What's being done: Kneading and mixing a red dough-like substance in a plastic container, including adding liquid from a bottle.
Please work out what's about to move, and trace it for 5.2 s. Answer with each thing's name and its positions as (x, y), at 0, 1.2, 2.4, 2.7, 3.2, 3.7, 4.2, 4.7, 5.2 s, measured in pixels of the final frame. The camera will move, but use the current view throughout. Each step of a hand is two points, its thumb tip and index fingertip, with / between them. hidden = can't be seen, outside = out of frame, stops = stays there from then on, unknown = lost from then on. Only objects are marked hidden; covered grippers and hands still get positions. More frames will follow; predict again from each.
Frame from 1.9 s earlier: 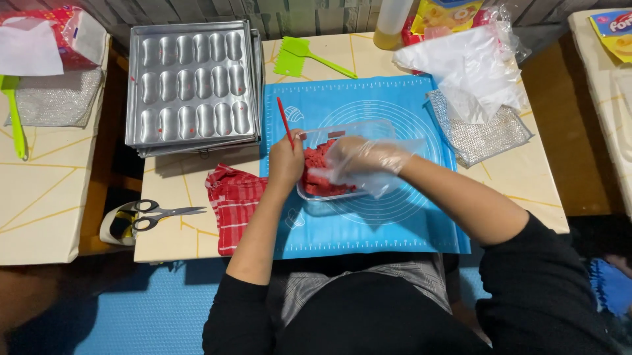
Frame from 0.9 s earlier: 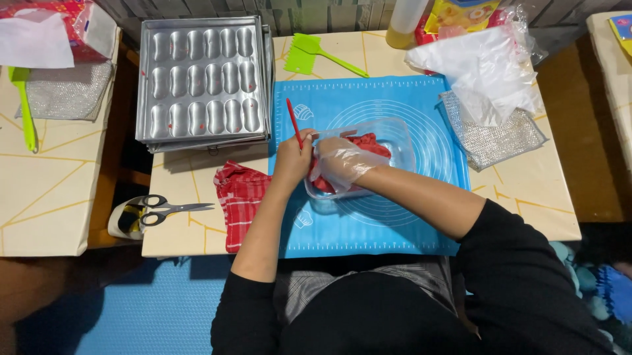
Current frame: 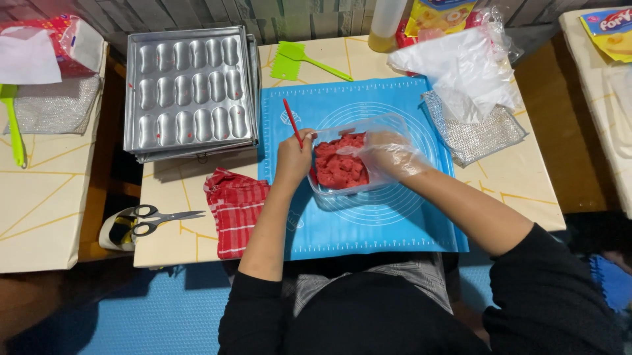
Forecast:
red dough: (341, 164) (336, 173) (347, 184) (347, 183) (338, 177) (352, 190) (364, 176) (343, 175) (346, 178)
clear plastic container: (358, 161) (351, 168) (350, 170) (350, 169) (349, 168) (351, 177) (353, 173) stops
right hand: (355, 148)/(369, 151) (354, 166)/(364, 164) (338, 181)/(359, 172) (343, 184)/(348, 169) (330, 158)/(333, 160) (307, 175)/(316, 177) (380, 192)/(380, 177) (363, 177)/(359, 173) (370, 170)/(350, 156)

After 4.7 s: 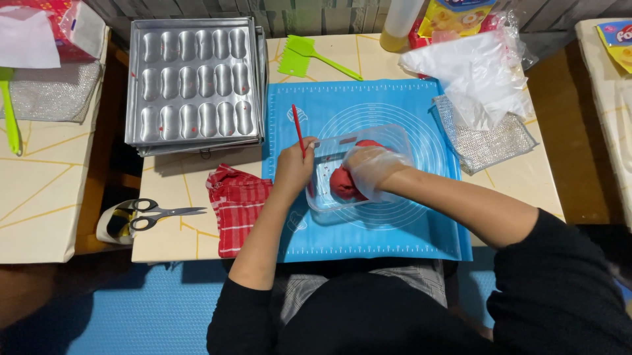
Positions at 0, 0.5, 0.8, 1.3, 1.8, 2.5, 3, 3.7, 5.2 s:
red dough: (351, 177) (358, 184) (365, 192) (365, 176) (348, 163) (361, 195) (371, 181) (391, 178) (391, 178)
red silicone spatula: (301, 143) (300, 138) (301, 138) (299, 138) (296, 139) (294, 140) (299, 144) (301, 149) (337, 174)
left hand: (310, 145)/(316, 141) (310, 142)/(317, 139) (311, 139)/(319, 137) (310, 140)/(317, 138) (306, 140)/(313, 138) (305, 141)/(311, 138) (312, 146)/(318, 142) (318, 145)/(302, 120) (295, 126)/(291, 126)
right hand: (371, 181)/(366, 176) (379, 175)/(359, 159) (377, 172)/(359, 158) (422, 151)/(409, 142) (411, 168)/(403, 164) (357, 175)/(352, 178) (368, 176)/(365, 183) (341, 167)/(358, 181) (417, 152)/(388, 141)

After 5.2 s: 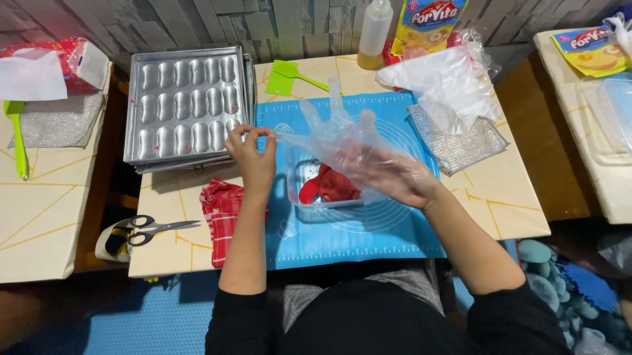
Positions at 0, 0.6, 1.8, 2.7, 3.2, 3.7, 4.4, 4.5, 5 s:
red silicone spatula: (316, 183) (316, 183) (316, 183) (316, 183) (316, 183) (316, 183) (316, 183) (316, 183) (332, 160)
squeeze bottle of yellow liquid: (374, 35) (374, 35) (589, 127) hidden hidden hidden hidden hidden hidden
left hand: (274, 137)/(270, 137) (259, 166)/(235, 138) (247, 201)/(224, 187) (373, 214)/(347, 202) (372, 185)/(370, 183) (414, 221)/(421, 217) (429, 239)/(430, 235) (412, 241)/(414, 230) (348, 145)/(348, 129)
right hand: (384, 152)/(358, 144) (400, 79)/(406, 70) (599, 120)/(614, 117) unknown

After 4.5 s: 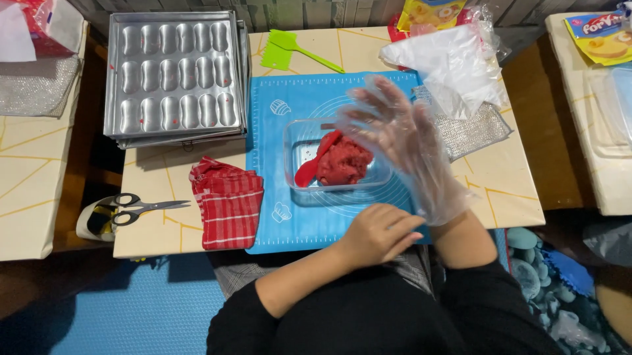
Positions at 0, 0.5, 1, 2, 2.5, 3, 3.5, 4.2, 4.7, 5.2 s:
red dough: (344, 161) (344, 161) (344, 161) (332, 161) (329, 159) (329, 162) (314, 170) (320, 168) (334, 169) (331, 162)
red silicone spatula: (320, 154) (332, 141) (308, 142) (278, 128) (282, 125) (284, 125) (281, 124) stops
left hand: (414, 227)/(416, 216) (351, 126)/(351, 109) (295, 137)/(292, 121) (285, 130)/(293, 121) (290, 129)/(297, 120) stops
right hand: (412, 110)/(381, 83) (371, 136)/(364, 134) (347, 134)/(355, 142) (344, 134)/(327, 138) (339, 181)/(342, 169) (315, 170)/(314, 161) (305, 158)/(307, 153) (314, 149)/(301, 149) (337, 170)/(354, 176) (350, 178)/(350, 169)

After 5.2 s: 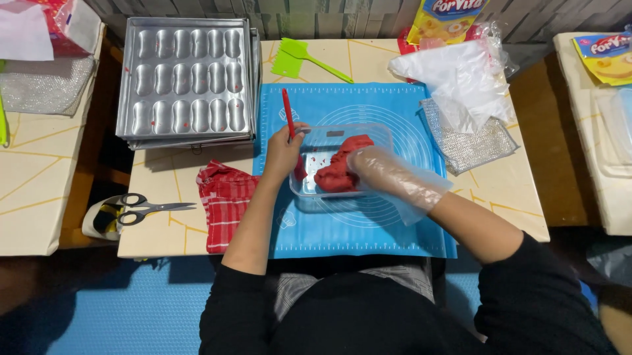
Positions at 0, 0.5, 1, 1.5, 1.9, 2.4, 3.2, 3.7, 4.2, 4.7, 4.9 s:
red dough: (343, 166) (329, 165) (334, 156) (333, 159) (327, 165) (331, 166) (338, 164) (332, 166) (344, 165) (337, 170) (337, 173)
right hand: (359, 182)/(360, 174) (334, 155)/(332, 156) (357, 130)/(360, 135) (347, 130)/(347, 141) (339, 178)/(340, 174) (335, 147)/(339, 155) (354, 148)/(351, 151) (345, 184)/(349, 172) (371, 160)/(371, 164) (332, 134)/(341, 136) (330, 154)/(342, 165)

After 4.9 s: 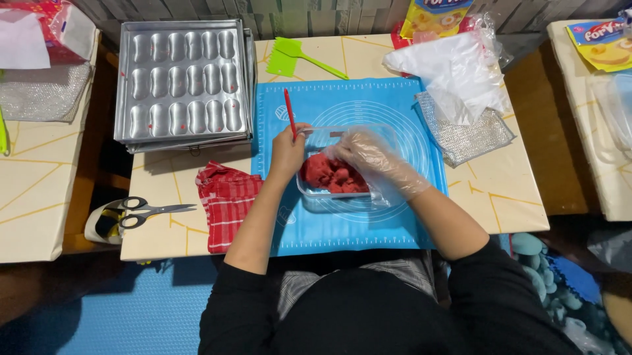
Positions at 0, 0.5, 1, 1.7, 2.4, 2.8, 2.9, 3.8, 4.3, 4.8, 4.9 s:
red dough: (334, 173) (339, 166) (336, 160) (335, 162) (342, 168) (341, 170) (339, 171) (324, 174) (341, 164) (349, 164) (343, 172)
right hand: (326, 153)/(338, 164) (365, 178)/(370, 176) (354, 150)/(349, 146) (334, 186)/(335, 178) (355, 139)/(359, 143) (349, 151)/(342, 148) (345, 165)/(337, 159) (311, 168)/(316, 160) (312, 196)/(318, 171) (317, 186)/(330, 173) (324, 177)/(335, 170)

